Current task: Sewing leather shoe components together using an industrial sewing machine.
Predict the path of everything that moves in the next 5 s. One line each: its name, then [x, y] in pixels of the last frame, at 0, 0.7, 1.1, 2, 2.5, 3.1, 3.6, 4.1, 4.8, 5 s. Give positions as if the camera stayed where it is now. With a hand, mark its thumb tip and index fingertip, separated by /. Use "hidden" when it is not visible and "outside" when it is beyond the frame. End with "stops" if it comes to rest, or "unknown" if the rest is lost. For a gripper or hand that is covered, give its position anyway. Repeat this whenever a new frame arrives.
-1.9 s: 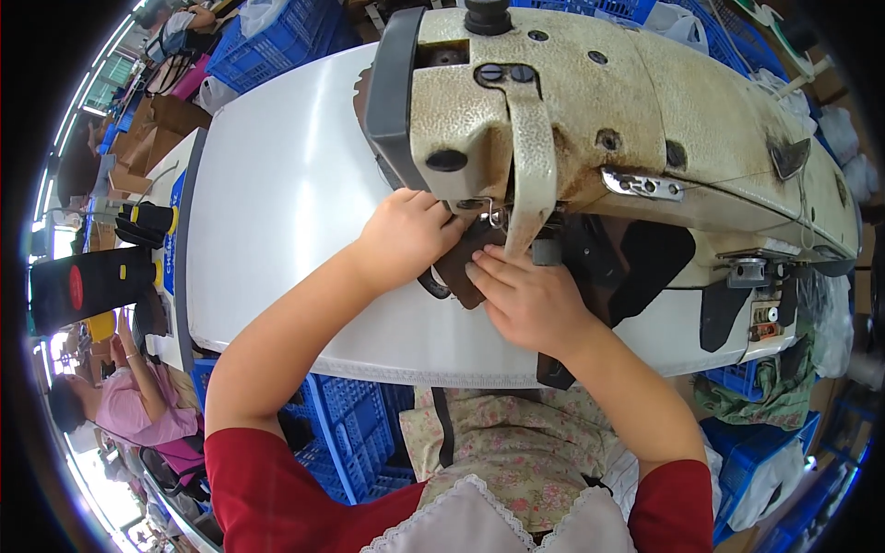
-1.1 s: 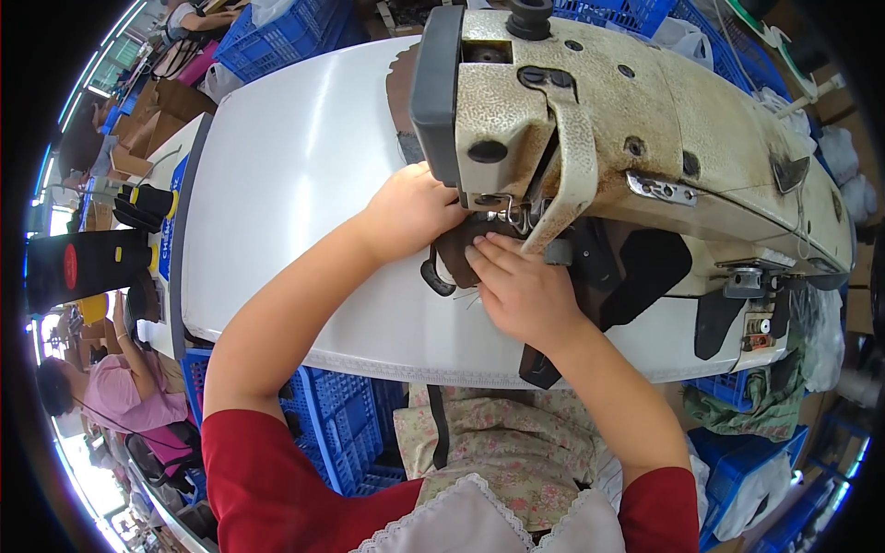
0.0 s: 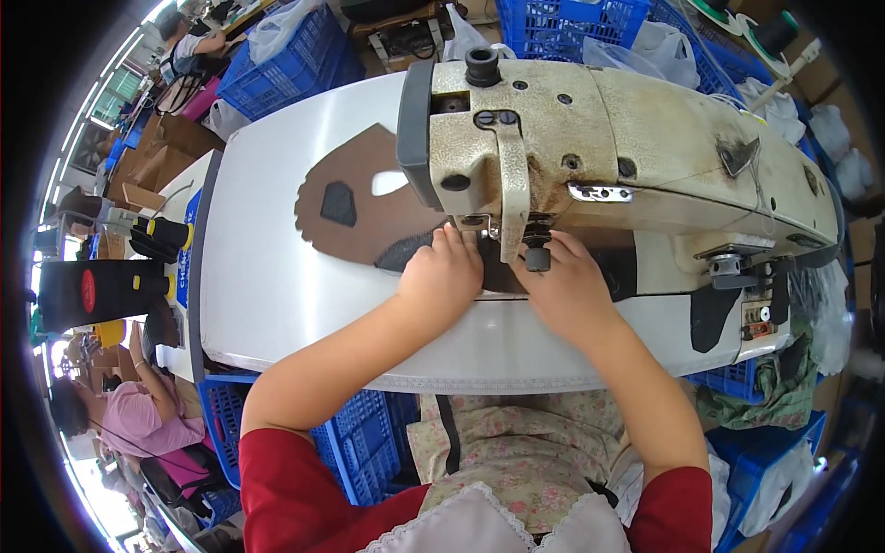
left hand: [457, 264]/[455, 241] [456, 281]/[474, 242] [460, 284]/[483, 252] [459, 274]/[482, 243] [459, 275]/[477, 248] [460, 269]/[469, 249] [456, 282]/[470, 254] [443, 273]/[462, 248] [448, 283]/[460, 265] [450, 276]/[467, 261]

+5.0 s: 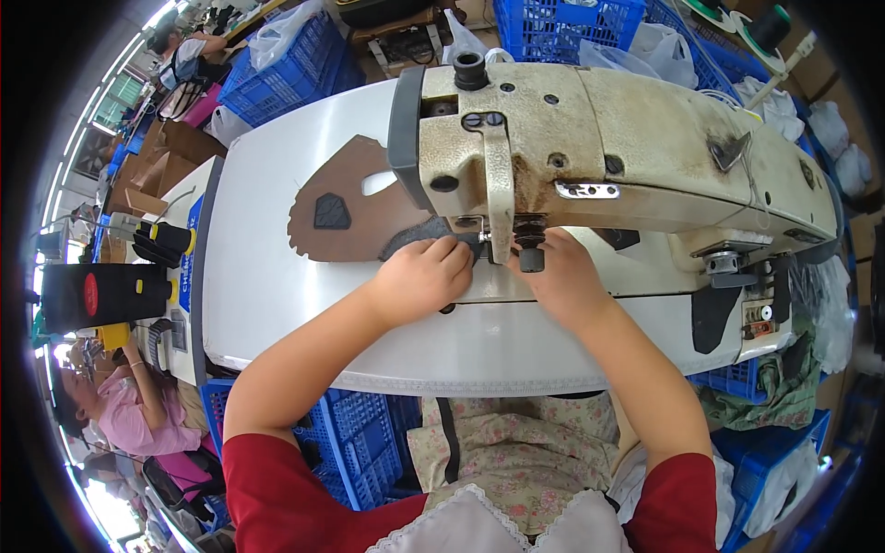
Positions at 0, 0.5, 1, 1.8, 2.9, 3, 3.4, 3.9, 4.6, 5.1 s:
left hand: [448, 280]/[464, 265] [452, 274]/[466, 259] [451, 272]/[463, 257] [443, 269]/[464, 250] [447, 280]/[468, 257] [448, 279]/[473, 256] [450, 276]/[471, 255] [456, 274]/[474, 257] [433, 270]/[449, 252] [444, 267]/[462, 253]
right hand: [523, 274]/[519, 268] [525, 269]/[521, 264] [523, 266]/[519, 259] [517, 272]/[505, 262] [517, 276]/[502, 271] [519, 279]/[506, 272] [518, 274]/[503, 262] stops

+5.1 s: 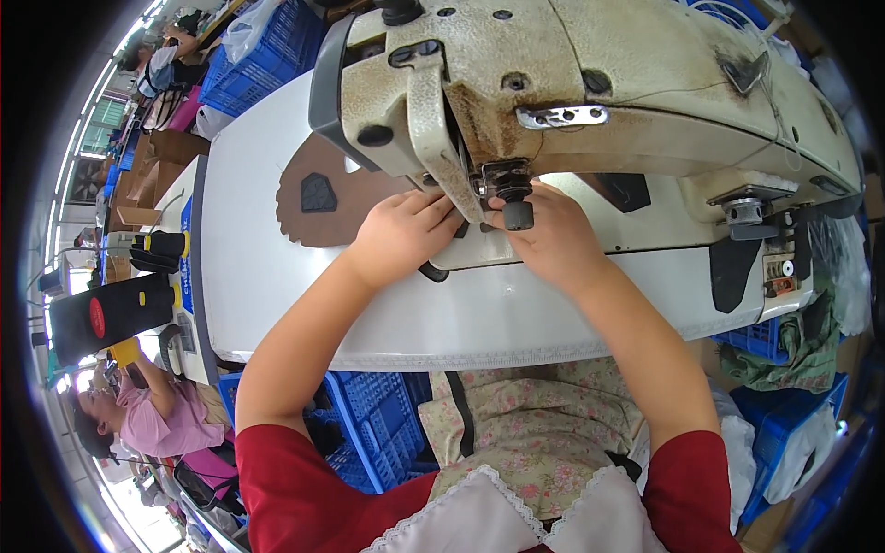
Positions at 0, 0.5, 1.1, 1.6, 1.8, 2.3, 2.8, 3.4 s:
right hand: [508, 227]/[497, 221] [511, 226]/[510, 222] [512, 224]/[512, 221] [509, 234]/[508, 229] [510, 239]/[512, 236] [504, 226]/[494, 217] [512, 219]/[513, 216] [511, 222]/[510, 220]

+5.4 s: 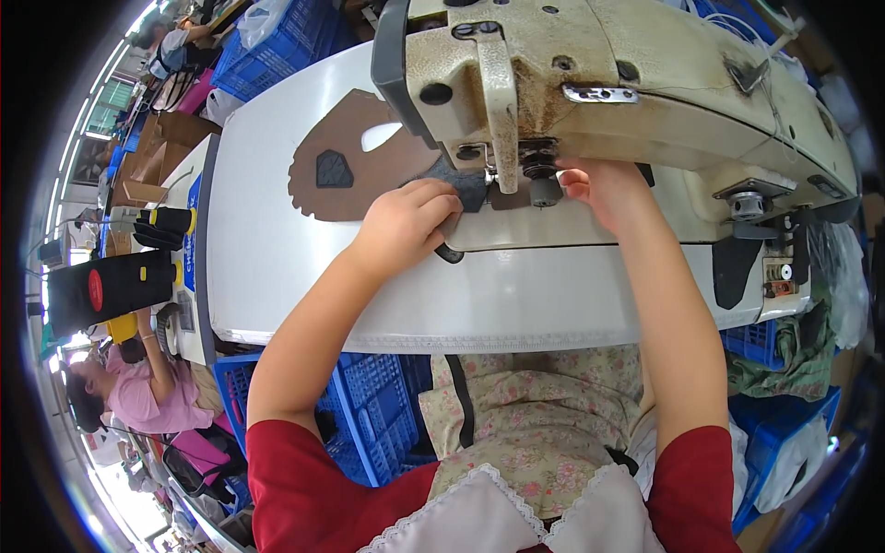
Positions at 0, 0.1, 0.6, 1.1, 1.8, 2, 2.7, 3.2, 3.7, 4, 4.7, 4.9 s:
brown leather shoe upper with black patches: [398, 162] [401, 160] [401, 161] [400, 149] [387, 140] [384, 151] [392, 170] [399, 151] stops
left hand: [438, 222]/[452, 210] [441, 222]/[455, 209] [438, 232]/[438, 227] [393, 195]/[413, 198] [467, 185]/[454, 168] [464, 185]/[458, 166] [455, 251]/[447, 240] [454, 215]/[475, 190] [446, 207]/[467, 191] [449, 213]/[474, 200] [459, 215]/[470, 201] [460, 211]/[466, 199]
right hand: [560, 156]/[561, 148] [550, 156]/[554, 153] [536, 174]/[535, 170] [531, 175]/[533, 169] [526, 178]/[530, 178] [536, 201]/[544, 176] [517, 208]/[516, 200] [512, 205]/[517, 200] [522, 207]/[517, 195] [523, 215]/[516, 205] [519, 213]/[519, 206] [518, 207]/[519, 202]

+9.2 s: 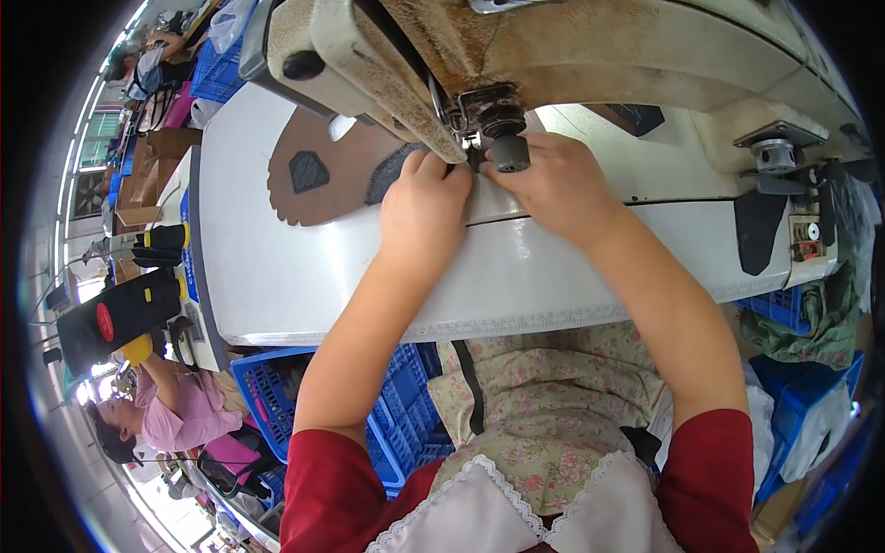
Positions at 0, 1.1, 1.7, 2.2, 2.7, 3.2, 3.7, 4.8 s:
left hand: [453, 197]/[459, 185] [424, 213]/[454, 180] [420, 189]/[447, 168] [435, 188]/[451, 175] [439, 179]/[441, 169] [429, 186]/[449, 156] [438, 189]/[442, 172] [451, 182]/[459, 162]
right hand: [505, 179]/[496, 173] [514, 187]/[494, 181] [522, 182]/[504, 171] [519, 178]/[501, 168] [516, 173]/[502, 168] [520, 166]/[504, 165] stops

